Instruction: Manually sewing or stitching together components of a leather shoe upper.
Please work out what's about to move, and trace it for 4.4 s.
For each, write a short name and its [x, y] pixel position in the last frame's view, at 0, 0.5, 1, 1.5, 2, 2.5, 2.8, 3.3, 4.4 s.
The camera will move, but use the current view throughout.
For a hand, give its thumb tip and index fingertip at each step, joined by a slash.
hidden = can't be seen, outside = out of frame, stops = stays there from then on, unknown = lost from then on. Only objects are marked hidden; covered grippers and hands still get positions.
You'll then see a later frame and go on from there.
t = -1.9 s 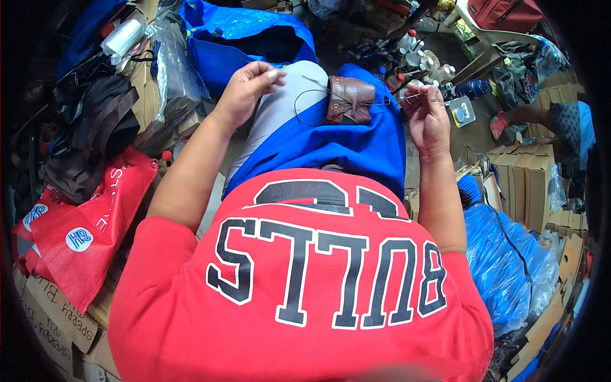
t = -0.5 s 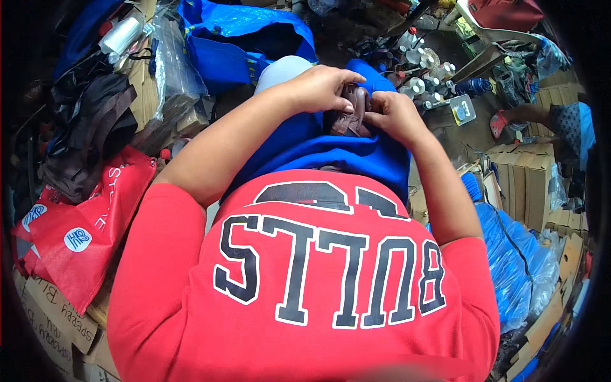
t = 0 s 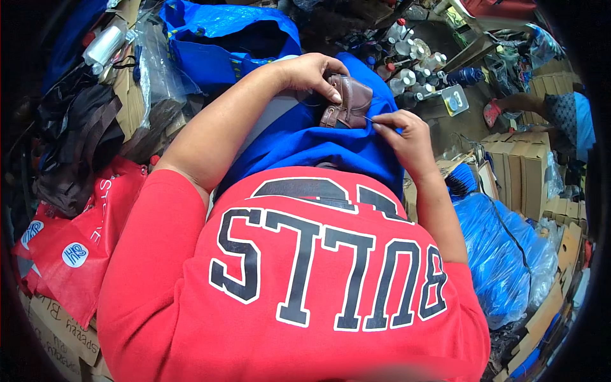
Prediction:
metal sewing needle: [368, 119] [356, 107] [355, 106] [348, 106] [346, 104] [344, 101] [340, 102] [329, 103] [230, 96]
metal sewing needle: hidden hidden hidden hidden [332, 102] [336, 101] [333, 101] [344, 105] [400, 112]
dark stitching thread: [307, 101] [306, 102] [308, 100] [309, 97] hidden hidden hidden hidden [295, 92]
left hand: [336, 104]/[347, 81] [334, 102]/[345, 78] [337, 102]/[344, 81] [302, 82]/[328, 71] [316, 99]/[325, 95] [313, 100]/[327, 95] [315, 105]/[325, 96] [321, 106]/[327, 99] [228, 95]/[226, 93]
right hand: [382, 125]/[379, 116] [367, 113]/[367, 106] [362, 112]/[357, 105] [361, 114]/[355, 105] [362, 107]/[353, 104] [356, 112]/[348, 101] [352, 113]/[347, 101] [350, 115]/[346, 101] [408, 112]/[407, 111]

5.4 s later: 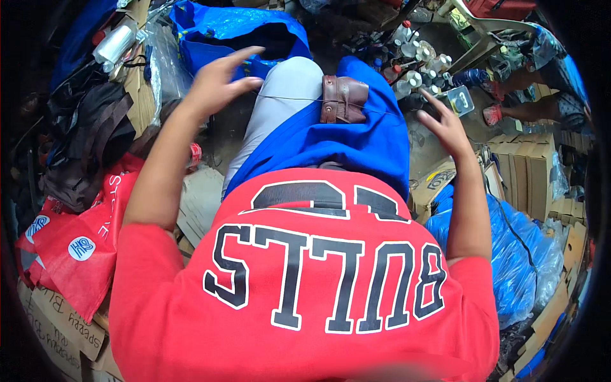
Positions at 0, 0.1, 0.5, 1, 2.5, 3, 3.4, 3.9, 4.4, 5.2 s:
brown leather shoe upper: [344, 100] [344, 100] [353, 111] [353, 104] [346, 103] stops
metal sewing needle: hidden hidden hidden hidden [338, 103] [343, 107] [343, 105] [348, 105] [353, 105] hidden
metal sewing needle: hidden hidden hidden [371, 111] [356, 109] [354, 108] [352, 106] [346, 106] [340, 105] hidden
dark stitching thread: [294, 98] [302, 98] [287, 66] [311, 101] hidden hidden hidden [282, 89] [285, 89] [292, 90]
left hand: [259, 81]/[261, 58] [303, 86]/[310, 60] [345, 109]/[354, 87] [343, 99]/[351, 80] [322, 103]/[330, 99] [331, 107]/[339, 104] [323, 107]/[335, 101] [338, 103]/[336, 97] [323, 104]/[330, 102] [187, 50]/[190, 49]
right hand: [417, 113]/[418, 95] [385, 93]/[381, 73] [370, 112]/[375, 103] [383, 117]/[380, 111] [372, 109]/[362, 107] [370, 111]/[361, 107] [365, 113]/[357, 104] [354, 109]/[355, 106] [364, 109]/[362, 107] [467, 100]/[462, 100]

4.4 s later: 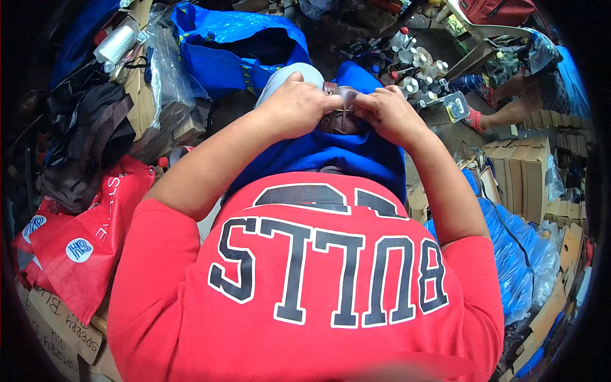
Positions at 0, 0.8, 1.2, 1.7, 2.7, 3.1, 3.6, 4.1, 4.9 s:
metal sewing needle: [350, 111] hidden hidden hidden [364, 115] [362, 116] [350, 116] stops
left hand: [321, 109]/[328, 108] [188, 54]/[191, 53] [334, 108]/[342, 74] [342, 111]/[352, 81] [346, 113]/[351, 90] [345, 113]/[351, 90] [337, 104]/[346, 83] [321, 112]/[329, 107] [318, 116]/[329, 112]
right hand: [362, 114]/[360, 112] [462, 104]/[457, 105] [367, 105]/[361, 95] [384, 117]/[381, 103] [378, 120]/[376, 115] [372, 118]/[369, 114] [359, 123]/[360, 118] [376, 122]/[358, 114] [367, 123]/[355, 113]

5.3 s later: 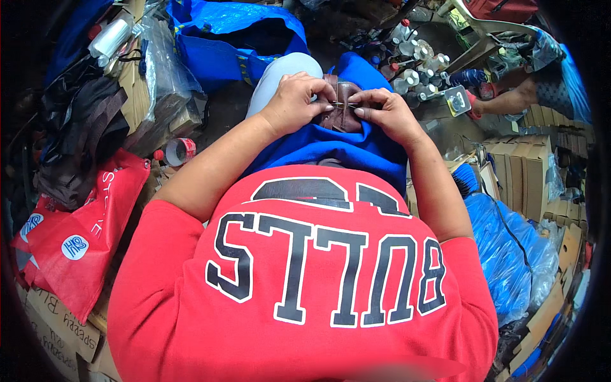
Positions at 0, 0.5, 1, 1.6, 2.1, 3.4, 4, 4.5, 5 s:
metal sewing needle: [337, 104] [333, 103] [315, 107] hidden hidden hidden hidden [338, 79] [340, 107]
metal sewing needle: [350, 105] [357, 104] [359, 108] hidden hidden [361, 108] [364, 110] [354, 112] [352, 110]
dark stitching thread: hidden [329, 106] [326, 107] [291, 87] [289, 104] hidden hidden hidden hidden
left hand: [327, 108]/[330, 101] [321, 102]/[320, 97] [290, 104]/[298, 103] [230, 37]/[241, 48] [320, 88]/[331, 62] [346, 103]/[354, 84] [348, 103]/[354, 85] [331, 91]/[342, 78] [321, 103]/[329, 101]
right hand: [356, 113]/[351, 102] [365, 110]/[366, 107] [376, 113]/[376, 111] [459, 79]/[451, 81] [371, 91]/[361, 81] [374, 111]/[373, 108] [371, 111]/[367, 106] [364, 122]/[360, 113] [374, 114]/[358, 107]

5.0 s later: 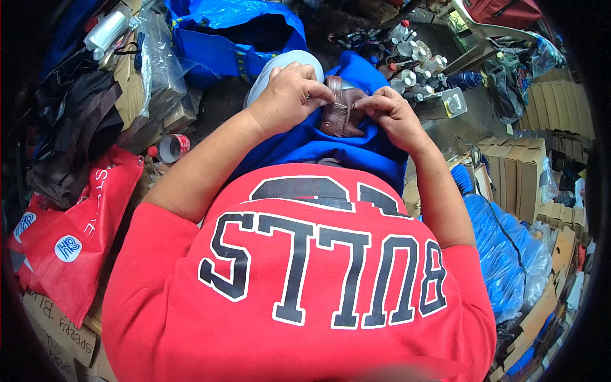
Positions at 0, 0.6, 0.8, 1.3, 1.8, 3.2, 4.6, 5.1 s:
metal sewing needle: [340, 106] [344, 106] [343, 104] hidden hidden hidden [360, 108] [347, 106]
left hand: [320, 102]/[329, 99] [327, 105]/[337, 104] [322, 105]/[335, 102] [337, 101]/[337, 95] [327, 99]/[332, 98] [338, 109]/[352, 86] [347, 103]/[355, 85] [343, 91]/[352, 78]
right hand: [373, 114]/[358, 106] [364, 116]/[355, 105] [362, 116]/[353, 104] [350, 105]/[351, 101] [360, 107]/[359, 102] [367, 113]/[364, 102] [373, 113]/[369, 107] [359, 115]/[361, 110]

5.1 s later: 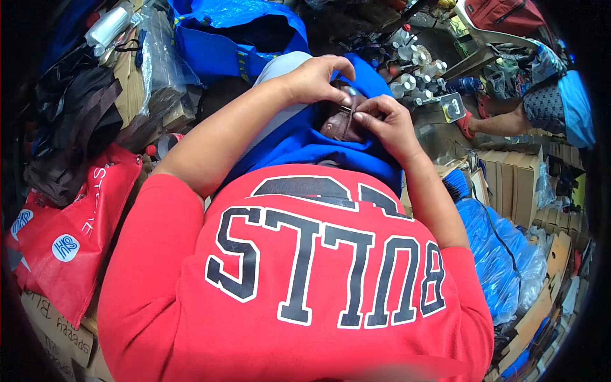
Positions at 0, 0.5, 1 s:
left hand: [344, 95]/[353, 82] [322, 106]/[331, 102] [326, 105]/[334, 104]
right hand: [359, 119]/[362, 114] [371, 117]/[359, 109] [372, 118]/[357, 108]

